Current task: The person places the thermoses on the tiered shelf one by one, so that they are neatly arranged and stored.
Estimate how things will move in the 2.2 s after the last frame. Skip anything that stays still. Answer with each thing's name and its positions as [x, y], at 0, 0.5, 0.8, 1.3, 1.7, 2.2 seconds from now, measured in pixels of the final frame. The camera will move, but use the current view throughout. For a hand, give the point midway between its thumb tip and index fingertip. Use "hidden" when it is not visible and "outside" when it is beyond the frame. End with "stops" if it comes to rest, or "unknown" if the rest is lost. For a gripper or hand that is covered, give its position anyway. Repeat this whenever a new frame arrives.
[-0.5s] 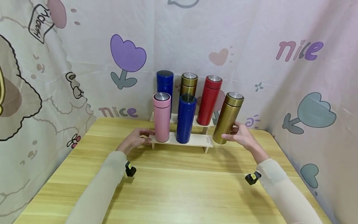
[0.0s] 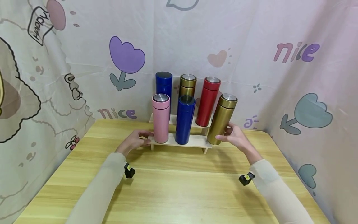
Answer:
gold thermos: [222, 119] [215, 120] [213, 120] [208, 121] [207, 122] hidden
right hand: [216, 131] [210, 131] [208, 132] [204, 133] [203, 133] unknown

